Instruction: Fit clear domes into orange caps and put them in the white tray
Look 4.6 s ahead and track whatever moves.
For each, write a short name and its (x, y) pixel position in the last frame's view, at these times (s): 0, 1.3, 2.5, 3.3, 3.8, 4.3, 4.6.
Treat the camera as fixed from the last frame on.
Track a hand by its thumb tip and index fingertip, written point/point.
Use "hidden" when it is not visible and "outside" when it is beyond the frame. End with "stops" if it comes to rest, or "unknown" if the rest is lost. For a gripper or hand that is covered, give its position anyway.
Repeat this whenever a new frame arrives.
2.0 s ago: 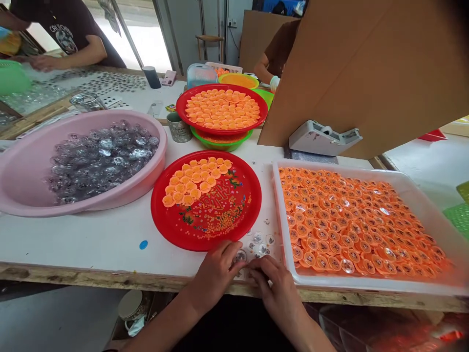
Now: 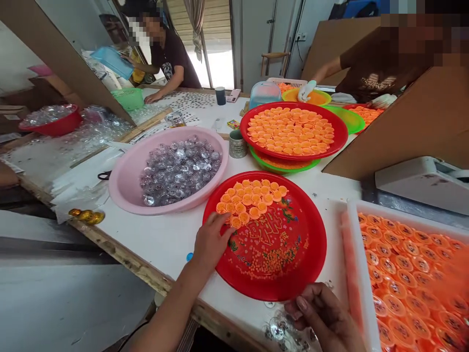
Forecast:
orange cap: (226, 223) (272, 260) (283, 273) (294, 273) hidden hidden hidden
left hand: (232, 226)/(234, 217) (276, 271)/(277, 261) (293, 280)/(291, 286) (288, 277)/(290, 255) unknown
right hand: (298, 298)/(300, 307) (289, 279)/(291, 282) (288, 272)/(287, 274) (301, 287)/(301, 276) unknown

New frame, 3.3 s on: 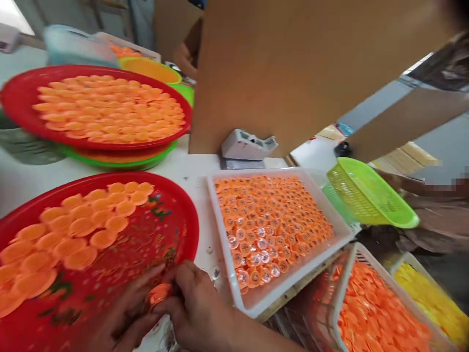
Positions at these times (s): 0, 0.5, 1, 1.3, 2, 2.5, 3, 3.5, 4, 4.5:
orange cap: hidden hidden hidden hidden hidden (98, 286) (115, 298) (131, 300) (141, 304) (145, 296)

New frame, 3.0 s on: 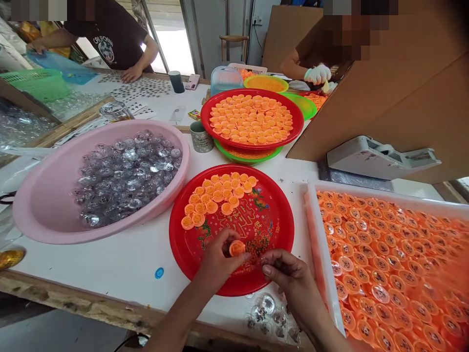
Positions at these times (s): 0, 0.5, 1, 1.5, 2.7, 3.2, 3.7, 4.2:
orange cap: (237, 248) (254, 257) (260, 265) (263, 261) outside outside hidden hidden
clear dome: (262, 261) (262, 265) (262, 264) (264, 262) outside outside hidden hidden
left hand: (248, 251)/(242, 241) (253, 247)/(260, 245) (260, 257)/(265, 252) (263, 268)/(267, 256) unknown
right hand: (261, 267)/(263, 260) (262, 271)/(257, 258) (264, 262)/(265, 261) (269, 266)/(271, 267) outside outside unknown

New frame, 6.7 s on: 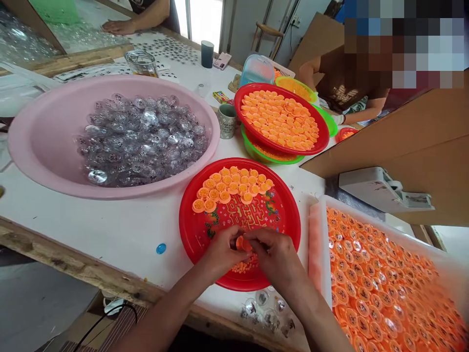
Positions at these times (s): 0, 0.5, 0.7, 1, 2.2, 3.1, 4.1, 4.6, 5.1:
orange cap: (243, 243) (247, 239) (245, 238) (248, 235) (281, 275) (296, 272) (307, 264) (421, 276) hidden
clear dome: hidden hidden hidden hidden (283, 272) (296, 272) (307, 263) (421, 276) hidden
left hand: (253, 257)/(249, 241) (259, 250)/(251, 235) (257, 236)/(252, 233) (251, 229)/(250, 224) (288, 264)/(287, 262) (301, 283)/(303, 265) (308, 268)/(290, 249) unknown
right hand: (253, 242)/(242, 247) (266, 242)/(256, 242) (276, 230)/(267, 229) (278, 219)/(271, 213) (287, 272)/(286, 273) (301, 280)/(305, 283) (312, 275)/(307, 264) (439, 265)/(433, 263) unknown

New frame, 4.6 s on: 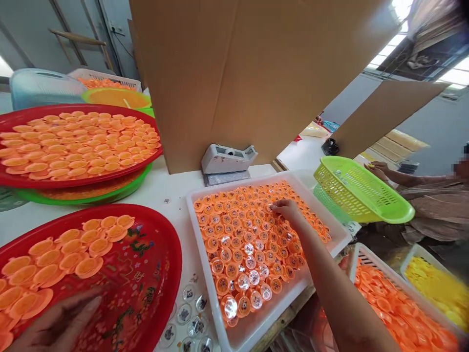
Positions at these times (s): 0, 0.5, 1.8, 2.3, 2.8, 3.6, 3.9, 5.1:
orange cap: hidden hidden outside outside outside outside outside (153, 306)
clear dome: hidden hidden hidden outside outside outside outside (153, 305)

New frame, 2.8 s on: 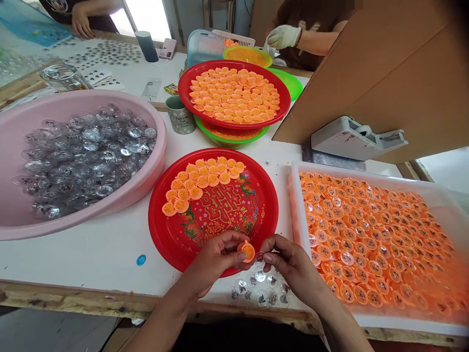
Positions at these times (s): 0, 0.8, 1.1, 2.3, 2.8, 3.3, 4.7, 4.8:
orange cap: (247, 252) (258, 251) (256, 254) (270, 230) hidden hidden hidden hidden
clear dome: (259, 257) (260, 252) (257, 254) (270, 230) hidden hidden hidden hidden
left hand: (255, 254)/(251, 244) (259, 258)/(266, 238) (257, 258)/(263, 243) unknown
right hand: (263, 253)/(263, 258) (263, 254)/(263, 257) (260, 256)/(261, 257) (272, 242)/(272, 231) unknown

